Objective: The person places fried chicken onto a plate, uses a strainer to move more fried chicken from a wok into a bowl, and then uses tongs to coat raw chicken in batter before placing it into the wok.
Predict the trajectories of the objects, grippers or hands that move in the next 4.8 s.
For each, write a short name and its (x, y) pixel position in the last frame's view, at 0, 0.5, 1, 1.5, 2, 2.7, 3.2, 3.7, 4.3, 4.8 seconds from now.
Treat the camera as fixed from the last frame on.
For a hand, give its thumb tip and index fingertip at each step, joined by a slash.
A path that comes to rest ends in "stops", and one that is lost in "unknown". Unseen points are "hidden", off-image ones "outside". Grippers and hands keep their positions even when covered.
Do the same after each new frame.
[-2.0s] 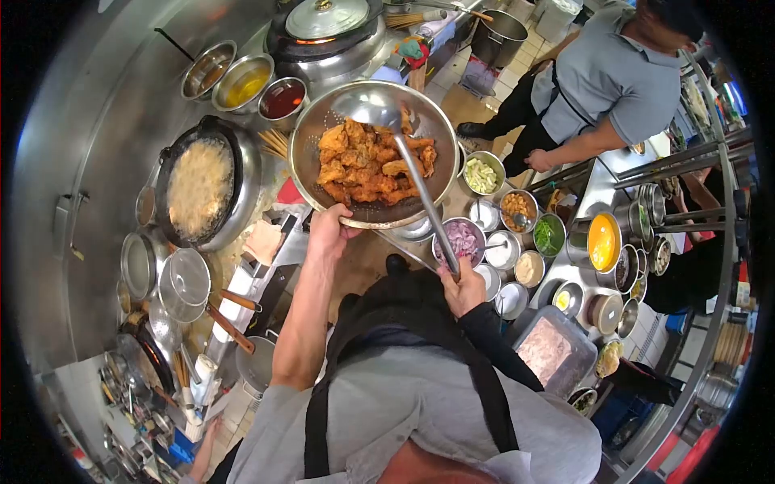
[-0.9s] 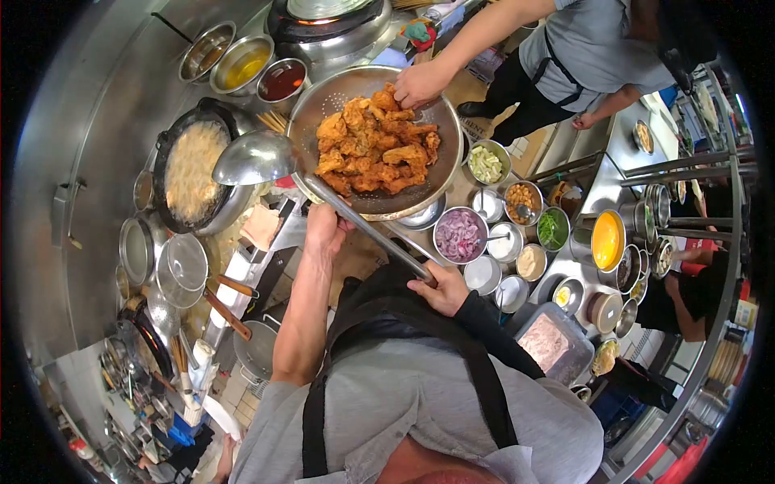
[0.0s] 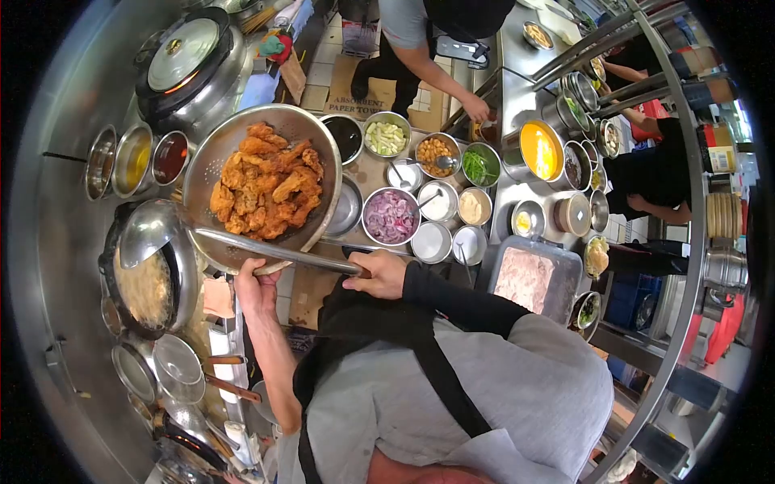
round steel colander of fried chicken: (263, 188) (231, 210) (195, 354) (255, 454) (362, 430) (351, 397) (340, 414) (324, 412) (302, 430) (302, 430)
long steel ladle: (230, 242) (195, 251) (151, 220) (129, 331) (156, 375) (162, 347) (163, 299) (183, 221) (163, 244) (163, 244)
large mesh strainer with long flat wooden handle: (185, 374) (185, 374) (185, 374) (185, 374) (185, 374) (185, 374) (185, 374) (185, 374) (185, 374) (161, 393)
small mesh strainer with short wooden handle: (184, 359) (184, 359) (184, 359) (184, 359) (184, 359) (184, 359) (184, 359) (184, 359) (180, 363) (110, 302)
left hand: (259, 258)/(257, 252) (252, 275)/(251, 272) (258, 366)/(256, 362) (315, 435)/(307, 434) (392, 404)/(391, 404) (367, 373)/(369, 364) (368, 396)/(368, 392) (340, 404)/(338, 402) (235, 408)/(242, 399) (213, 425)/(213, 421)
right hand: (348, 286)/(359, 270) (327, 289)/(337, 275) (290, 275)/(291, 267) (238, 337)/(240, 332) (236, 371)/(238, 367) (229, 350)/(237, 347) (224, 325)/(232, 319) (215, 244)/(222, 230) (216, 371)/(222, 370) (156, 316)/(143, 301)

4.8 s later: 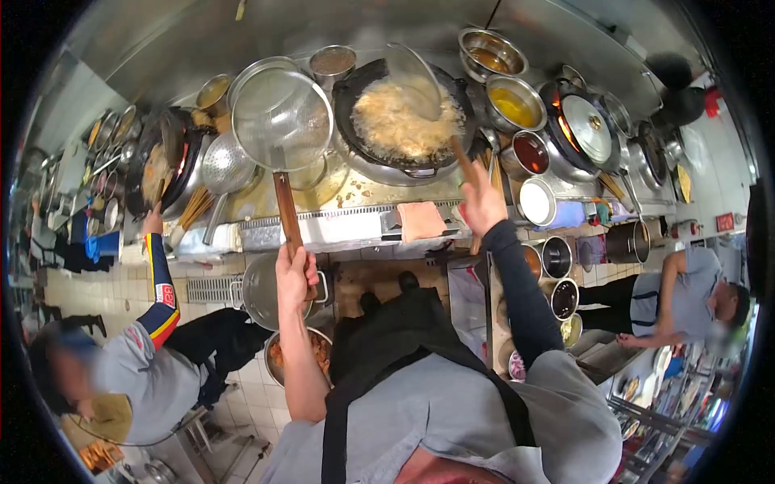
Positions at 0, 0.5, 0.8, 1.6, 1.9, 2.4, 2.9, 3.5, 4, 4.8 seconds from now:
large mesh strainer with long flat wooden handle: (282, 143) (356, 92) (361, 104) (353, 99) (381, 99) (377, 106) (365, 86) (361, 92) (381, 96) (398, 91)
small mesh strainer with short wooden handle: (421, 92) (480, 109) (455, 119) (453, 112) (441, 80) (457, 89) (447, 115) (452, 109) (457, 94) (476, 116)
left hand: (302, 248)/(306, 245) (348, 191)/(335, 170) (371, 196)/(361, 183) (376, 191)/(374, 188) (394, 167)/(393, 168) (387, 176)/(385, 174) (368, 170)/(364, 163) (374, 189)/(369, 183) (397, 174)/(395, 173) (400, 174)/(395, 166)
right hand: (468, 187)/(476, 168) (534, 134)/(537, 135) (513, 142)/(506, 141) (500, 189)/(497, 178) (487, 168)/(490, 151) (484, 171)/(492, 152) (478, 185)/(474, 178) (480, 190)/(480, 177) (478, 175)/(490, 155) (492, 193)/(491, 184)

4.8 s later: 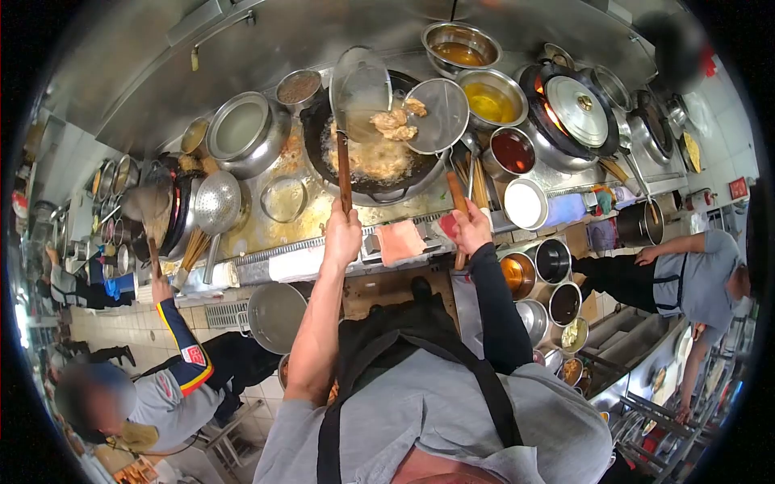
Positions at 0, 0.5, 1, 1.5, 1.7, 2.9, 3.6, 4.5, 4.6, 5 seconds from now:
large mesh strainer with long flat wooden handle: (355, 114) (358, 100) (291, 120) (287, 134) (290, 128) (299, 128) (321, 131) (296, 131) (295, 130) (308, 152)
small mesh strainer with short wooden handle: (438, 126) (432, 106) (398, 134) (377, 133) (369, 133) (380, 116) (390, 134) (393, 141) (395, 138) (378, 100)
left hand: (354, 210)/(350, 201) (352, 205)/(343, 192) (301, 231)/(292, 217) (297, 241)/(289, 231) (304, 232)/(298, 227) (303, 243)/(293, 232) (344, 237)/(332, 226) (323, 243)/(314, 235) (321, 243)/(312, 235) (330, 246)/(329, 240)
right hand: (457, 213)/(460, 201) (473, 208)/(480, 182) (488, 180)/(476, 157) (482, 158)/(460, 136) (450, 188)/(442, 162) (488, 144)/(471, 119) (422, 221)/(425, 203) (436, 218)/(430, 209) (438, 217)/(432, 206) (423, 200)/(431, 175)

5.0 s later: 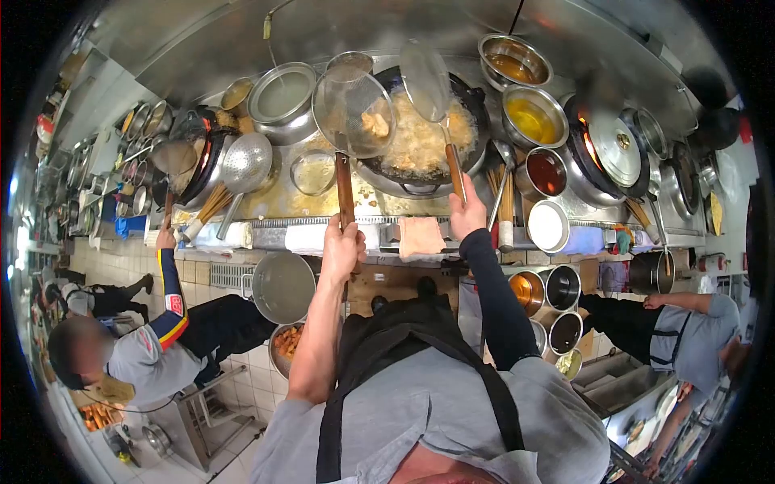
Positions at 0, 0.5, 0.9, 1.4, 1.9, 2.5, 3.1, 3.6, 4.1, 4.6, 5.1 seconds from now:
large mesh strainer with long flat wooden handle: (351, 129) (337, 116) (365, 113) (347, 92) (296, 142) (310, 175) stops
small mesh strainer with short wooden handle: (430, 93) (400, 123) (434, 112) (469, 99) (467, 120) (447, 130) (436, 111) (410, 115) (385, 137) (367, 124) (355, 130)
left hand: (355, 224)/(355, 218) (338, 215)/(333, 207) (358, 214)/(351, 200) (336, 198)/(327, 185) (310, 229)/(310, 227) (297, 246)/(290, 240) (427, 197)/(428, 190) (428, 199)/(430, 187) (341, 322)/(338, 319) (307, 360)/(313, 364) (302, 351)/(306, 352)
right hand: (454, 198)/(467, 177) (439, 216)/(447, 195) (468, 213)/(478, 189) (516, 201)/(521, 170) (540, 196)/(534, 166) (520, 166)/(505, 145) (529, 196)/(522, 161) (489, 192)/(488, 160) (451, 213)/(452, 185) (431, 189)/(435, 162) (413, 223)/(417, 192)

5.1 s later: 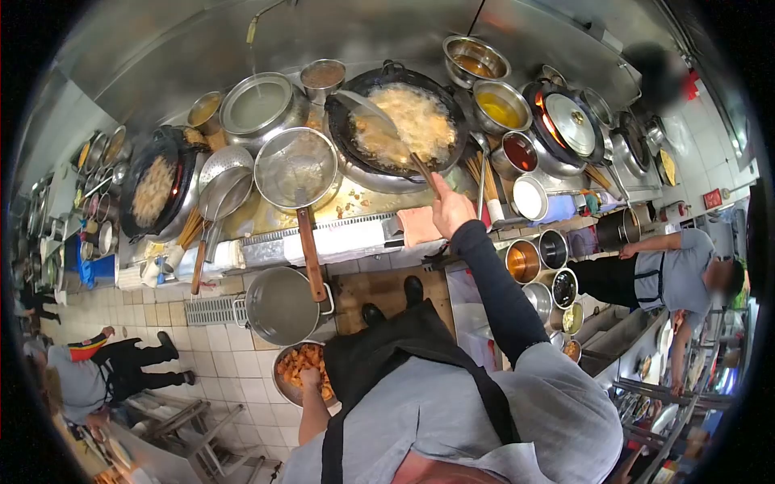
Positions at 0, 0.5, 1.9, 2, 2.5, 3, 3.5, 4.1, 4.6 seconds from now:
small mesh strainer with short wooden handle: (373, 120) (426, 108) (437, 112) (437, 98) (464, 135) (471, 124) (433, 113) (446, 117) (410, 152)
right hand: (438, 201)/(437, 173) (487, 191)/(487, 162) (487, 183)/(484, 152) (490, 177)/(493, 149) (469, 198)/(479, 189) (488, 209)/(499, 188) (466, 201)/(475, 176) (500, 194)/(505, 170) (504, 212)/(494, 184)

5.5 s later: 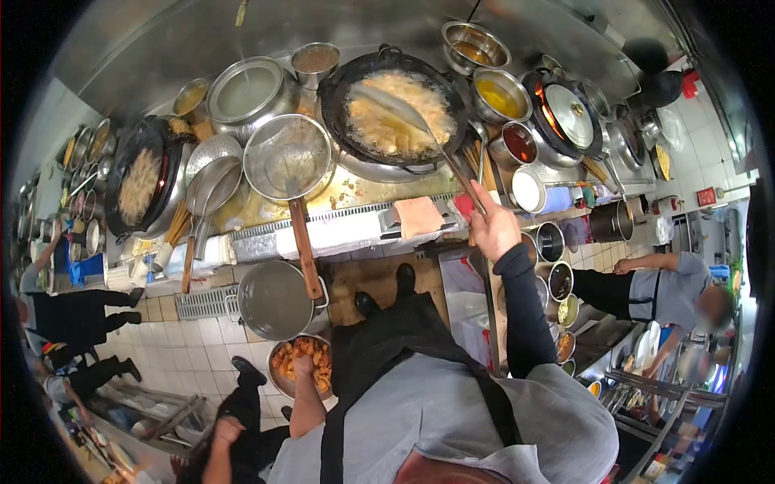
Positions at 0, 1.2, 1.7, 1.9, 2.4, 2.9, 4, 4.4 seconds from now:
small mesh strainer with short wooden handle: (398, 113) (296, 174) stops
left hand: (314, 365)/(308, 365) (362, 374)/(361, 377) (357, 370)/(356, 371) (354, 364)/(354, 366) (367, 331)/(368, 335) (412, 255)/(408, 254) (405, 245)/(404, 252) (405, 247)/(403, 253)
right hand: (478, 216)/(477, 182) (456, 229)/(453, 231) (459, 232)/(457, 233) (458, 232)/(456, 233) (447, 243)/(445, 243) (447, 229)/(446, 229) stops

